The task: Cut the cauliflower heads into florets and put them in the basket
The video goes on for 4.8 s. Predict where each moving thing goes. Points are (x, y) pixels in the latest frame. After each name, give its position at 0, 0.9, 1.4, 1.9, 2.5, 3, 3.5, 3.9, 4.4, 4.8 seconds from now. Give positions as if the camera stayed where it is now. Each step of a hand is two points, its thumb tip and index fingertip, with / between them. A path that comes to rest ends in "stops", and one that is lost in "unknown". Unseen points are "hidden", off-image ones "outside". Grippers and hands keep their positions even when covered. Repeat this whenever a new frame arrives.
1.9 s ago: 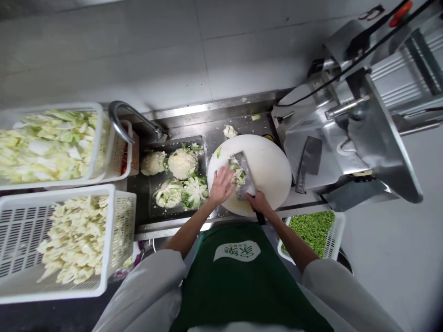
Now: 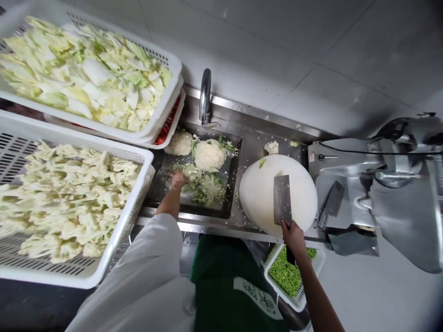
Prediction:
steel cleaver with black handle: (282, 203) (284, 202) (293, 203) (298, 201) (298, 206) (298, 205) (300, 203) (303, 203) (332, 189) (322, 179)
leafy cauliflower head: (185, 173) (188, 176) (185, 155) (247, 169) (279, 185) (279, 185) (279, 185) (278, 186) (277, 186) (275, 182)
right hand: (282, 222)/(283, 226) (284, 221)/(283, 224) (299, 226)/(300, 228) (304, 223)/(304, 227) (301, 228)/(299, 229) (301, 227)/(299, 229) (304, 222)/(301, 224) (306, 222)/(303, 223) (319, 210)/(310, 208) (307, 203)/(298, 201)

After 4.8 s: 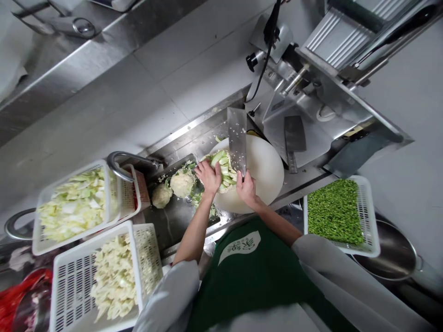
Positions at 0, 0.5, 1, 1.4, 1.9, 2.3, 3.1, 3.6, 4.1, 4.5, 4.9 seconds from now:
steel cleaver with black handle: (237, 145) (228, 145) (225, 135) (228, 138) (240, 140) (227, 155) (227, 152) (249, 150) (243, 159) (239, 161) (243, 163)
leafy cauliflower head: (222, 171) (224, 169) (221, 164) (223, 165) (215, 178) (212, 178) (213, 175) (216, 175) (216, 174) (217, 175) (213, 174)
left hand: (217, 164)/(211, 162) (217, 160)/(212, 159) (215, 156)/(211, 154) (220, 156)/(215, 154) (211, 183)/(205, 183) (214, 184)/(208, 183) (215, 182)/(208, 179) (218, 180)/(210, 182) (220, 180)/(211, 179) (222, 183)/(215, 180) (208, 180)/(203, 178)
right hand: (239, 173)/(238, 175) (231, 171)/(232, 170) (231, 160)/(232, 158) (235, 157)/(235, 156) (242, 171)/(241, 172) (234, 183)/(233, 181) (234, 177)/(235, 178) (242, 181)/(240, 183) (236, 188)/(236, 188) (236, 185)/(236, 187) (244, 185)/(245, 188)

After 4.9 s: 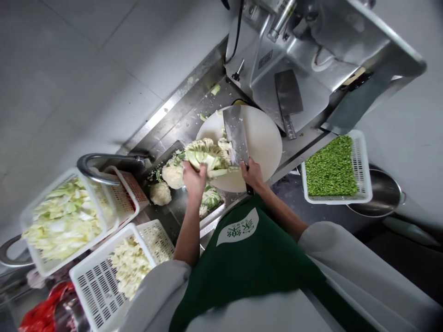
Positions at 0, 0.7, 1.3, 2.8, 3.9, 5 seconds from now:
steel cleaver with black handle: (236, 138) (212, 132) (194, 128) (233, 120) (228, 125) (203, 123)
leafy cauliflower head: (205, 158) (209, 161) (200, 161) (211, 169) (205, 160) (192, 150)
left hand: (201, 164)/(195, 164) (203, 163)/(198, 160) (193, 160)/(189, 159) (202, 182)/(201, 177) (198, 161)/(187, 153) (176, 148)/(177, 153)
right hand: (241, 162)/(242, 165) (227, 166)/(228, 170) (209, 157)/(212, 159) (241, 146)/(242, 149) (236, 157)/(238, 161) (213, 152)/(214, 155)

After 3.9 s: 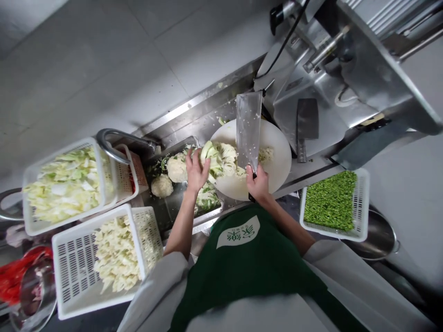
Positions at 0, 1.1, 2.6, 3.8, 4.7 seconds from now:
steel cleaver with black handle: (248, 135) (224, 126) (213, 123) (244, 125) (243, 137)
leafy cauliflower head: (217, 160) (207, 149) (207, 144) (203, 160) (210, 165)
left hand: (212, 161)/(202, 150) (193, 143)/(192, 148) (211, 145)/(199, 131) (198, 161)/(182, 156) (214, 176)/(200, 163)
right hand: (249, 166)/(249, 170) (227, 156)/(226, 158) (218, 150)/(219, 151) (241, 156)/(240, 158) (243, 161)/(242, 164)

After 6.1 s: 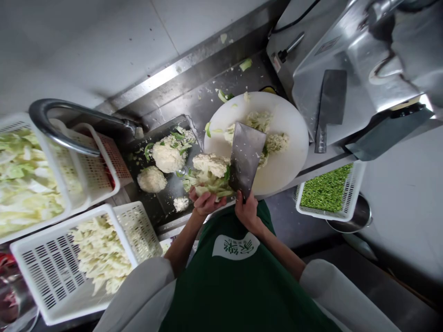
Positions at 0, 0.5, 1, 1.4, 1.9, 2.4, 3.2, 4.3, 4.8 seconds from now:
steel cleaver with black handle: (246, 160) (235, 151) (229, 141) (249, 140) (210, 132) (205, 137) (205, 148) (199, 144) (194, 135)
leafy cauliflower head: (208, 176) (206, 170) (204, 170) (202, 169) (203, 177) (204, 174) (203, 174) (200, 174) (194, 168)
left hand: (226, 196)/(208, 197) (220, 182)/(198, 176) (203, 177)/(188, 170) (199, 175)/(186, 171) (217, 185)/(204, 180) (213, 184)/(196, 177) (211, 187)/(203, 181) (203, 182)/(196, 179) (194, 176)/(188, 172)
right hand: (238, 191)/(238, 193) (232, 182)/(234, 184) (237, 171)/(239, 168) (249, 170)/(249, 171) (228, 170)/(231, 170) (230, 169)/(232, 167) (227, 175)/(230, 175) (222, 170)/(228, 166) (222, 160)/(225, 156)

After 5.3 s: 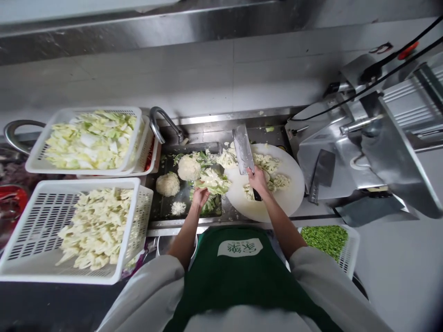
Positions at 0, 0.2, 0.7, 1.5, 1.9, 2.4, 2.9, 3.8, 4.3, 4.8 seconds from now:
steel cleaver with black handle: (244, 152) (244, 151) (216, 162) (252, 163) (243, 172) (228, 179) (304, 193) (301, 188) (298, 187) (293, 182)
leafy cauliflower head: (214, 181) (213, 183) (212, 188) (181, 225) (164, 282) (87, 279) hidden hidden hidden hidden
right hand: (248, 169)/(249, 171) (247, 171)/(247, 173) (228, 184)/(230, 185) (252, 186)/(256, 188) (245, 198)/(249, 203) (233, 203)/(240, 209) (299, 218)/(305, 223) (308, 206)/(306, 209) (303, 205)/(303, 209) (298, 201)/(298, 204)

